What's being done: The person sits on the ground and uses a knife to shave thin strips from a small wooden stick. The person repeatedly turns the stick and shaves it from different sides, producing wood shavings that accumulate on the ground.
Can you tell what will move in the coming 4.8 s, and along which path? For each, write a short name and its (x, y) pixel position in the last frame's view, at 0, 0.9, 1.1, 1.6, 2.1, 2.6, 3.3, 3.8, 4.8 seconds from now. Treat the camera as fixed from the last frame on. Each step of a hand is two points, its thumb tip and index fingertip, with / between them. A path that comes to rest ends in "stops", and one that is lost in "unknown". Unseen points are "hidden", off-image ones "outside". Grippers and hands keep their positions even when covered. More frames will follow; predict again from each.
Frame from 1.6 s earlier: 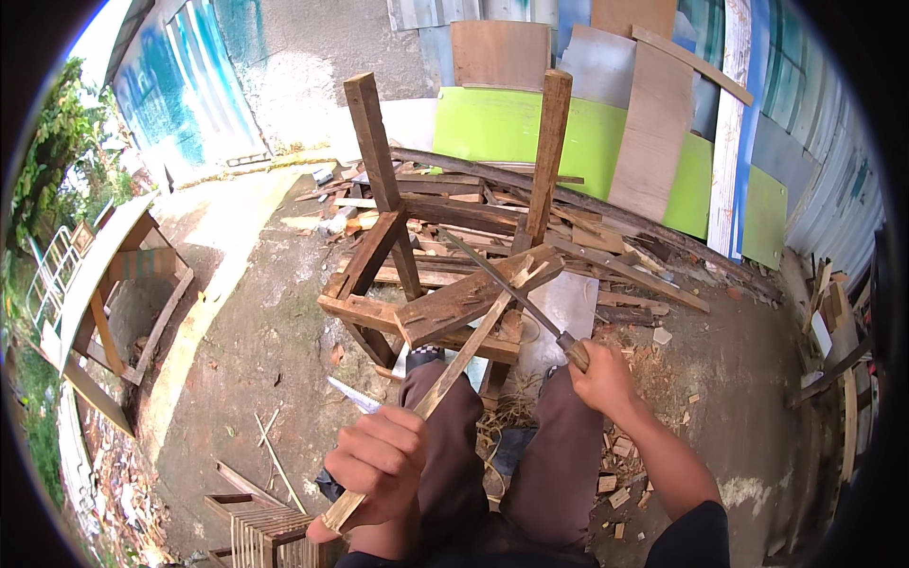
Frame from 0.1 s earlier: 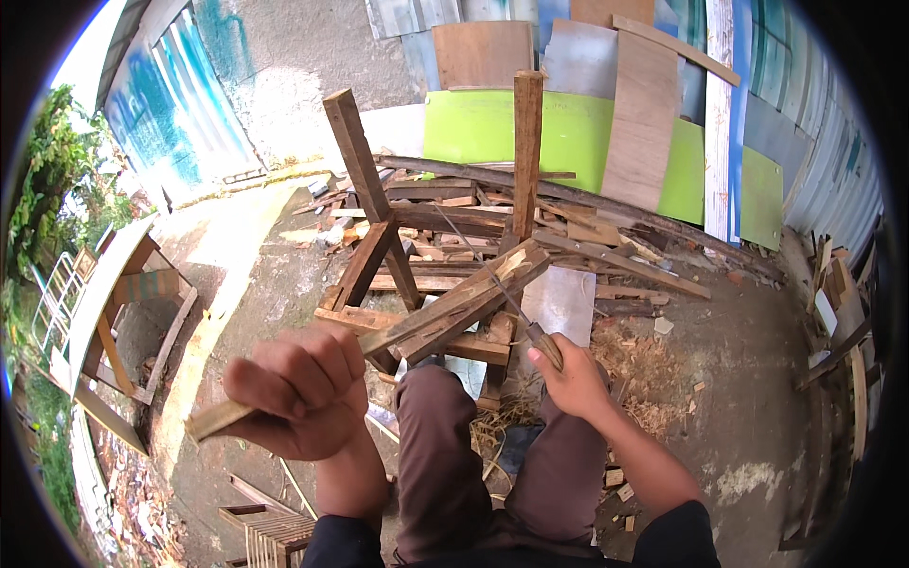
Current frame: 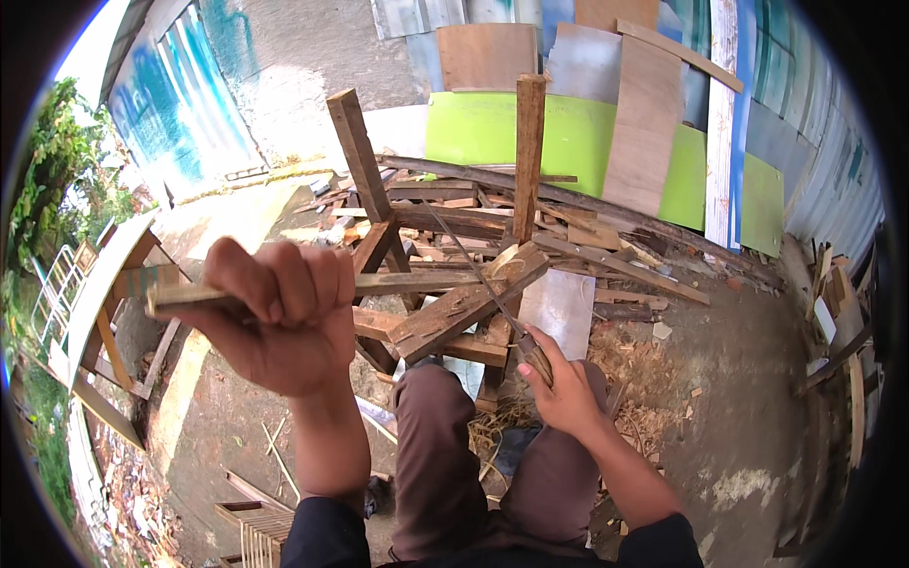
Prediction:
long knife with wooden handle: (496, 298) (434, 278) (514, 293) (496, 289) (446, 279) (499, 293) (486, 300) (483, 297) (494, 274)
thin wooden stick: (376, 284) (371, 242) (373, 243) (362, 251) (365, 257) (364, 272) (365, 204) (359, 214) (349, 240)
left hand: (160, 309)/(265, 319) (150, 203)/(250, 240) (148, 212)/(243, 245) (144, 228)/(239, 257) (144, 236)/(239, 268) (139, 279)/(236, 296) (146, 89)/(236, 143) (122, 127)/(227, 177) (94, 185)/(209, 216)
right hand: (525, 365)/(531, 337) (488, 379)/(495, 323) (519, 361)/(528, 326) (508, 364)/(521, 327) (501, 371)/(509, 331) (521, 363)/(523, 365) (511, 377)/(508, 383) (508, 374)/(503, 382) (521, 355)/(509, 372)

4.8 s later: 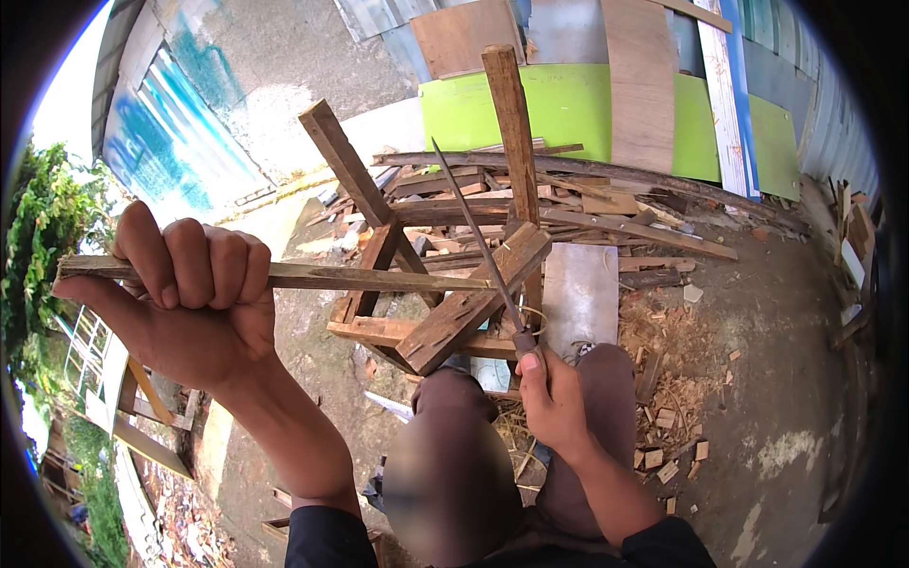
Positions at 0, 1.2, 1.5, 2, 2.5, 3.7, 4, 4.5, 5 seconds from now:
long knife with wooden handle: (493, 267) (504, 246) (487, 292) (482, 290) (486, 281) (494, 299) (488, 300) (491, 299) (487, 281)
thin wooden stick: (298, 275) (287, 279) (288, 280) (285, 279) hidden (274, 291) stops
right hand: (531, 352)/(524, 369) (534, 349)/(530, 365) (516, 355)/(523, 371) (517, 343)/(525, 356) (523, 349)/(534, 357) (530, 336)/(534, 373) (515, 351)/(535, 367) (522, 354)/(541, 347) (526, 340)/(523, 313)

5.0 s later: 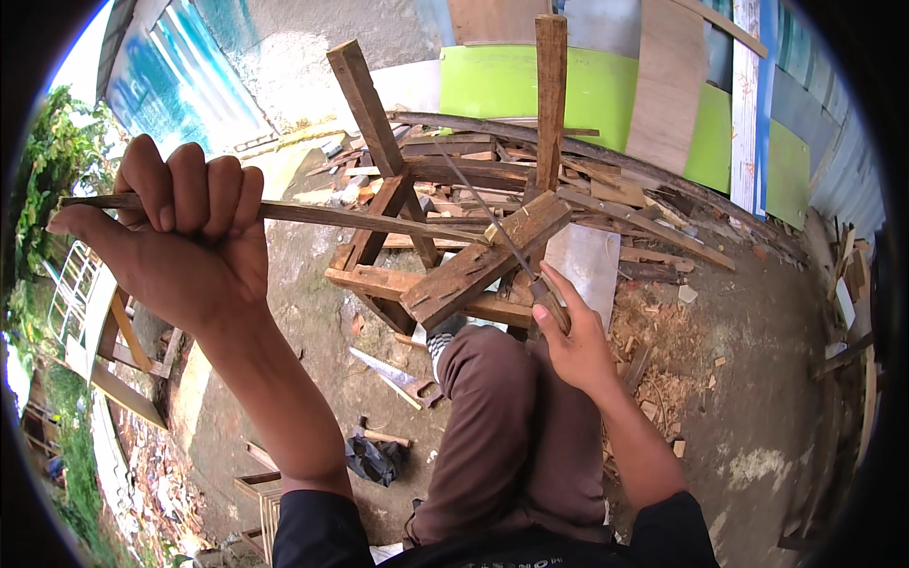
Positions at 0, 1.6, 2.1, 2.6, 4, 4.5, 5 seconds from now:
long knife with wooden handle: (508, 241) (547, 251) (522, 259) (631, 183) (635, 287) (634, 277) (637, 278)
thin wooden stick: (294, 212) (318, 228) (314, 224) (336, 162) (493, 204) (536, 236) (443, 219)
left hand: (59, 222)/(156, 223) (82, 235)/(165, 235) (68, 235)/(156, 240) (105, 246)/(180, 219) (407, 163)/(409, 131) (518, 213)/(509, 190) (345, 163)/(371, 133)
right hand: (542, 306)/(540, 280) (581, 309)/(571, 279) (563, 318)/(550, 291) (608, 250)/(601, 247) (653, 272)/(654, 277) (634, 275)/(628, 280) (635, 267)/(629, 265)

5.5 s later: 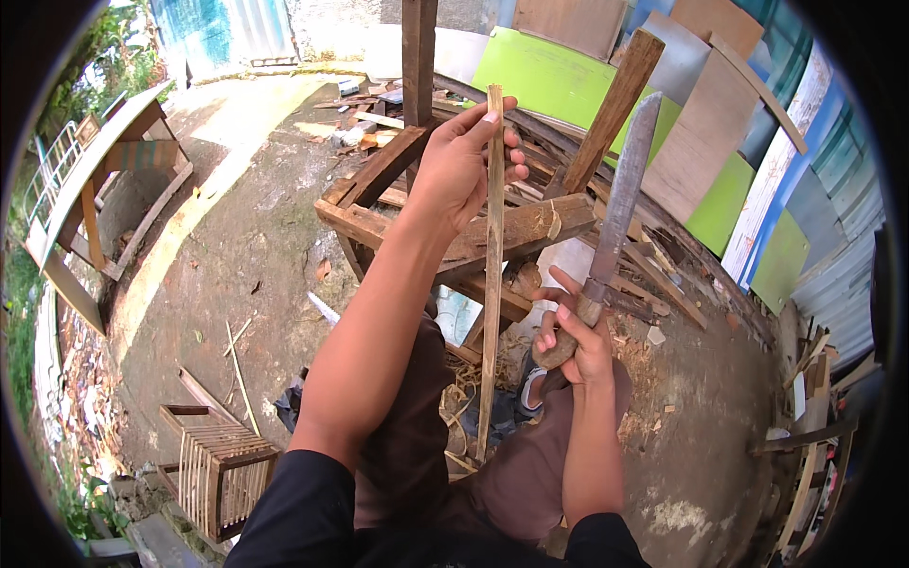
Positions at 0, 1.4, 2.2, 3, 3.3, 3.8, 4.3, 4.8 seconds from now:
long knife with wooden handle: (611, 241) (654, 271) (612, 285) (640, 280) (635, 244) (369, 294) (410, 281) (432, 310)
thin wooden stick: (493, 270) (575, 286) (551, 268) (408, 236) (399, 250) (432, 318) (423, 345) (361, 424)
left hand: (495, 114)/(512, 103) (533, 289)/(537, 249) (464, 284)/(502, 254) (89, 330)/(196, 349) (110, 343)/(216, 362) (200, 451)/(304, 473) (252, 455)/(351, 489) (128, 547)/outside
right hand: (563, 306)/(554, 271) (607, 270)/(610, 249) (606, 269)/(593, 251) (628, 279)/(611, 276) (626, 291)/(577, 283) (463, 385)/(465, 359) (458, 386)/(472, 381) (522, 462)/(488, 456)

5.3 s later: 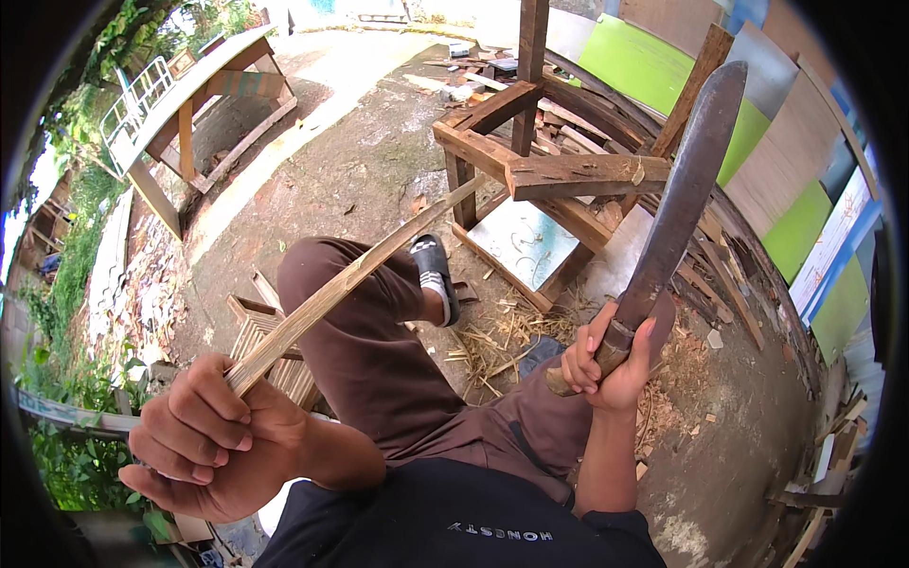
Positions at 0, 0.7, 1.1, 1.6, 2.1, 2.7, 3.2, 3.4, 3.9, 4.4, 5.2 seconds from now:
long knife with wooden handle: (663, 248) (462, 289) (432, 318) (436, 323) (454, 323) (442, 322) (468, 339) (434, 322) (481, 347) (490, 268) (452, 167)
thin wooden stick: (334, 288) (438, 302) (438, 307) (444, 311) (448, 315) (445, 314) (447, 315) (448, 316) (448, 311) (470, 307) hidden
left hand: (131, 470)/(199, 480) (396, 289)/(411, 318) (387, 298)/(410, 322) (396, 305)/(419, 330) (409, 301)/(431, 328) (402, 301)/(423, 327) (397, 302)/(418, 327) (398, 302)/(420, 327) (404, 297)/(424, 323) (450, 285)/(468, 301) (453, 222)/(448, 235)
right hand: (659, 319)/(596, 347) (478, 324)/(484, 348) (459, 348)/(467, 368) (461, 352)/(469, 374) (467, 352)/(473, 376) (462, 355)/(469, 375) (470, 354)/(477, 375) (462, 355)/(469, 374) (481, 359)/(488, 379) (497, 315)/(503, 322) (600, 179)/(603, 170)

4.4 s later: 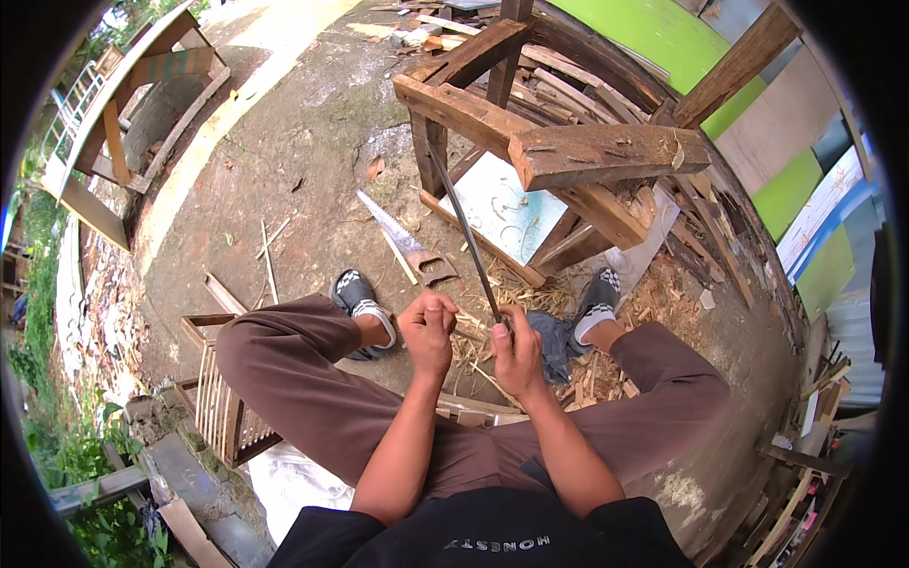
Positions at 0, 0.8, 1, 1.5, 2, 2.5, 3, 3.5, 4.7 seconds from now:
long knife with wooden handle: (477, 260) (428, 149) (394, 144) (409, 154) (316, 181) (288, 242) (315, 229) (358, 210) (499, 278)
thin wooden stick: (460, 319) hidden hidden hidden hidden (332, 289) (345, 286) (360, 282) (457, 307)
thick wooden block with nails: (608, 155) (608, 155) (600, 153) (594, 157) (556, 255) (476, 312) (474, 312) hidden (482, 300)
left hand: (433, 297)/(456, 308) (441, 242)/(430, 252) (412, 217)/(407, 229) (423, 211)/(424, 225) (334, 233)/(352, 240) (310, 271)/(327, 275) (336, 269)/(354, 272) (386, 257)/(395, 256) (380, 291)/(410, 330)
right hand: (494, 322)/(498, 324) (650, 169)/(648, 154) (655, 148)/(670, 112) (610, 183)/(620, 124) (580, 302)/(635, 211) (475, 334)/(497, 303) (473, 327)/(481, 305) (400, 293)/(393, 266) (529, 333)/(526, 346)

